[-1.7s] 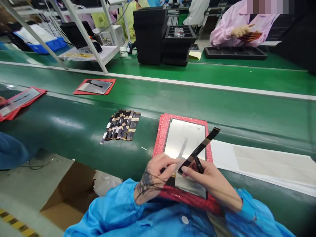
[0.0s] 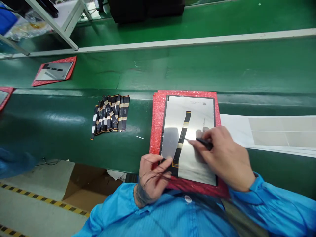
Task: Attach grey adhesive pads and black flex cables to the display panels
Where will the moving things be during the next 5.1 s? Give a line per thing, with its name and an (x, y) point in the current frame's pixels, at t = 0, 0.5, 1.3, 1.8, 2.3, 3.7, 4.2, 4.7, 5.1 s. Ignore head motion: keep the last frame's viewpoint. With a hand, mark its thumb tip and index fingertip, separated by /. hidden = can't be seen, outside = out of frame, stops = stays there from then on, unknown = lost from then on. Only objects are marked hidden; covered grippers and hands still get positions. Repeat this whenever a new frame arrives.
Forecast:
black tweezers: (201, 142) (224, 155) (286, 158) outside outside outside outside outside (276, 186)
display panel on red bubble sleeve: (189, 138) (188, 142) (158, 55) (112, 64) stops
grey adhesive pad: (196, 172) (196, 172) (136, 56) (94, 65) stops
grey adhesive pad: hidden hidden hidden hidden hidden (284, 148) (276, 168) (231, 169) (207, 166)
black flex cable: (181, 140) (182, 140) (153, 53) (112, 60) stops
left hand: (164, 168)/(168, 158) (162, 151)/(155, 160) (144, 39)/(140, 39) (187, 62)/(190, 64) (265, 145)/(291, 139) (288, 138)/(289, 134) outside/(300, 127) (233, 174)/(200, 166) (195, 170)/(182, 175)
right hand: (193, 139)/(202, 142) (216, 149)/(217, 152) unknown

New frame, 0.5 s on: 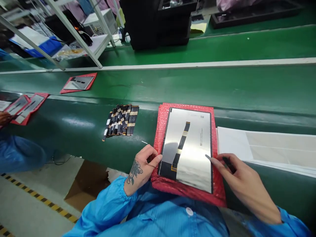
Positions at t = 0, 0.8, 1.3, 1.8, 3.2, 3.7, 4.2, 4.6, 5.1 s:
black tweezers: (220, 163) (278, 171) outside outside outside outside (309, 200) (264, 194) (244, 198)
display panel on red bubble sleeve: (187, 149) (165, 77) (130, 83) stops
grey adhesive pad: (194, 178) (148, 77) (118, 84) stops
grey adhesive pad: hidden hidden hidden hidden (278, 163) (265, 177) (219, 171) (202, 171) (194, 175)
black flex cable: (181, 145) (161, 75) (130, 80) stops
left hand: (163, 154)/(157, 162) (155, 64)/(152, 64) (189, 82)/(191, 84) (264, 160)/(290, 156) (286, 154)/(287, 151) (291, 135)/(277, 140) (217, 172)/(195, 169) (190, 171)/(179, 176) (180, 172)/(174, 179)

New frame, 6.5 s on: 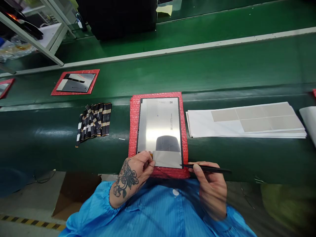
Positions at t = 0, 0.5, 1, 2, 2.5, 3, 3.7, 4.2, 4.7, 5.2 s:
black tweezers: (206, 169) (205, 168) (185, 161) (195, 141) hidden hidden (169, 136) (166, 135) (161, 142) (160, 143)
display panel on red bubble sleeve: (159, 132) (159, 132) (159, 132) (168, 132) hidden hidden (163, 130) stops
grey adhesive pad: (167, 159) (170, 159) (168, 159) (177, 153) hidden hidden (159, 153) stops
black flex cable: hidden hidden hidden hidden (93, 114) (106, 119) (177, 124) (166, 121) (161, 126) (160, 126)
left hand: (152, 160)/(150, 167) (166, 173)/(167, 156) (159, 171)/(160, 150) (124, 139)/(123, 131) (96, 120)/(96, 122) (121, 132)/(119, 140) (157, 143)/(154, 150) (150, 154)/(155, 149) (149, 163)/(155, 157) (150, 163)/(155, 158)
right hand: (194, 164)/(197, 164) (194, 163)/(197, 163) (167, 161)/(177, 147) (185, 136)/(187, 138) unknown

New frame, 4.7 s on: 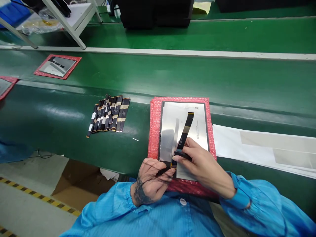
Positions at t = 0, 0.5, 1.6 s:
black tweezers: (182, 155) (181, 155) (211, 144)
black flex cable: (184, 136) (182, 136) (178, 141)
left hand: (167, 175)/(175, 171) (167, 176)/(173, 171) (154, 159)/(155, 153)
right hand: (175, 154)/(177, 162) (175, 154)/(178, 162) (195, 144)/(204, 142)

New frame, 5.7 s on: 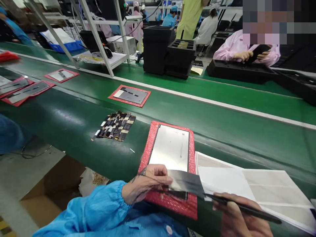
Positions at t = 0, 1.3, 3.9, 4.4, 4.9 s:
black tweezers: (242, 207) (210, 209) (217, 199) (225, 200) (196, 185)
grey adhesive pad: (185, 182) (177, 184) (169, 182) stops
black flex cable: hidden hidden (122, 120) (108, 114) (183, 153)
left hand: (177, 179)/(165, 182) (161, 177)/(155, 185) (121, 127)/(117, 129) (112, 123)/(110, 127) (165, 163)/(168, 166)
right hand: (222, 197)/(228, 197) (200, 200)/(200, 201) (204, 187)/(208, 188) (210, 186)/(211, 189) unknown

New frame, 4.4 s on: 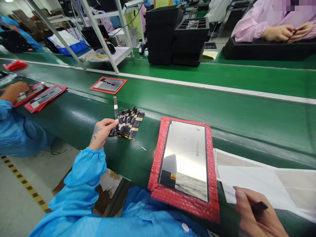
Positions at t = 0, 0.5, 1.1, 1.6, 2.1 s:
black tweezers: (258, 207) (218, 188) (184, 171) (181, 172) (179, 173)
black flex cable: (116, 113) (199, 153) (191, 152) (186, 147) (185, 148)
left hand: (121, 122)/(119, 126) (181, 164)/(184, 167) (169, 181)/(174, 179) (169, 183)/(172, 185) (168, 184)/(174, 182)

